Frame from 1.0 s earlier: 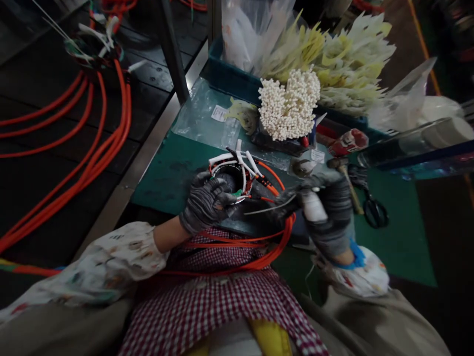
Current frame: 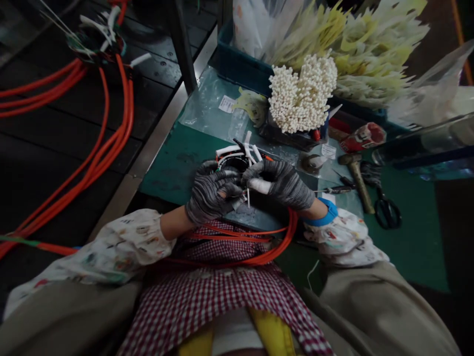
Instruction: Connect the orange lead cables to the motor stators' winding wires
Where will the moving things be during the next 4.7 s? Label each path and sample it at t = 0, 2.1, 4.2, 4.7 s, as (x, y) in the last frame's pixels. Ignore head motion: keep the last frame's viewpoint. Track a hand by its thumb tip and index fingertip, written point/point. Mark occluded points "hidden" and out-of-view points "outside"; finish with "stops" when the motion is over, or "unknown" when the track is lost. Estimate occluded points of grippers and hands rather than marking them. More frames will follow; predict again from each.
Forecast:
white cable tie: (248, 196) (264, 183) (276, 170) (276, 170)
left hand: (240, 194)/(236, 193) (205, 183)/(217, 188) (237, 201)/(230, 192) (235, 199)/(237, 195)
right hand: (245, 183)/(242, 180) (231, 158)/(223, 147) unknown

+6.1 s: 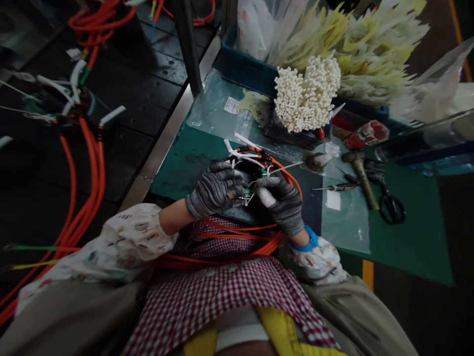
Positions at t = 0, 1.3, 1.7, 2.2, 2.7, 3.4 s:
motor stator with orange lead cables: (249, 180) (243, 175) (243, 173) (245, 209) (248, 209) (277, 185)
white cable tie: (283, 168) (277, 165) (278, 168) (284, 222) (293, 221) hidden
white cable tie: (249, 198) (243, 195) (239, 192) (250, 240) (250, 237) (276, 224)
left hand: (242, 197)/(242, 194) (243, 166)/(236, 159) (243, 162)/(241, 152) unknown
right hand: (258, 188)/(254, 187) (321, 153)/(325, 158) (276, 206)/(275, 199) (253, 231)/(250, 219) (259, 227)/(252, 219) (286, 202)/(286, 202)

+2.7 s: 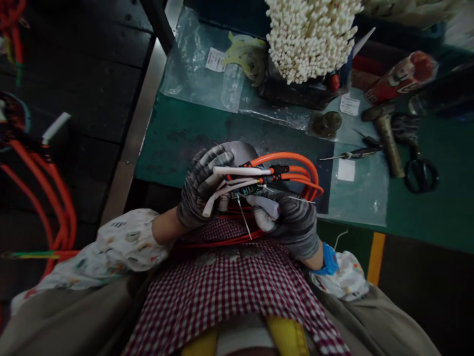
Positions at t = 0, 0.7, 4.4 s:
motor stator with orange lead cables: (241, 188) (274, 158) (280, 158)
white cable tie: (244, 218) (274, 203) hidden
left hand: (236, 197)/(237, 173) (272, 142)/(274, 133) (258, 166)/(279, 144)
right hand: (253, 207)/(246, 199) (284, 177)/(286, 177) (302, 124)/(291, 113)

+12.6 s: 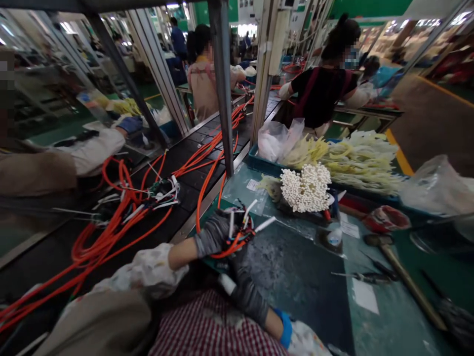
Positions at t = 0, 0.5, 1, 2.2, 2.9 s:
motor stator with orange lead cables: (236, 232) (242, 234) (250, 236) (254, 227) (250, 236)

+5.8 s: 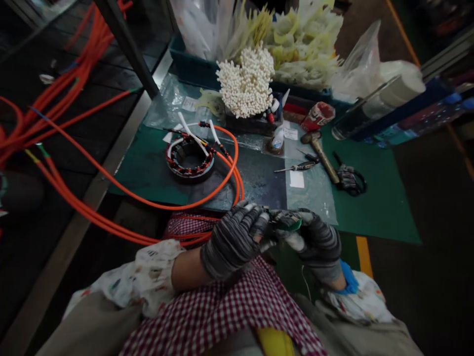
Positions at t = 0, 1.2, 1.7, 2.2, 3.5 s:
motor stator with orange lead cables: (190, 158) (190, 158) (190, 158) (199, 160) (203, 179)
green circuit board with thin orange cable: (285, 222) hidden hidden (239, 153) (209, 189)
left hand: (267, 231)/(269, 215) (185, 105)/(186, 102) (196, 101)/(193, 100) (185, 172)/(201, 169) (192, 195)/(187, 155)

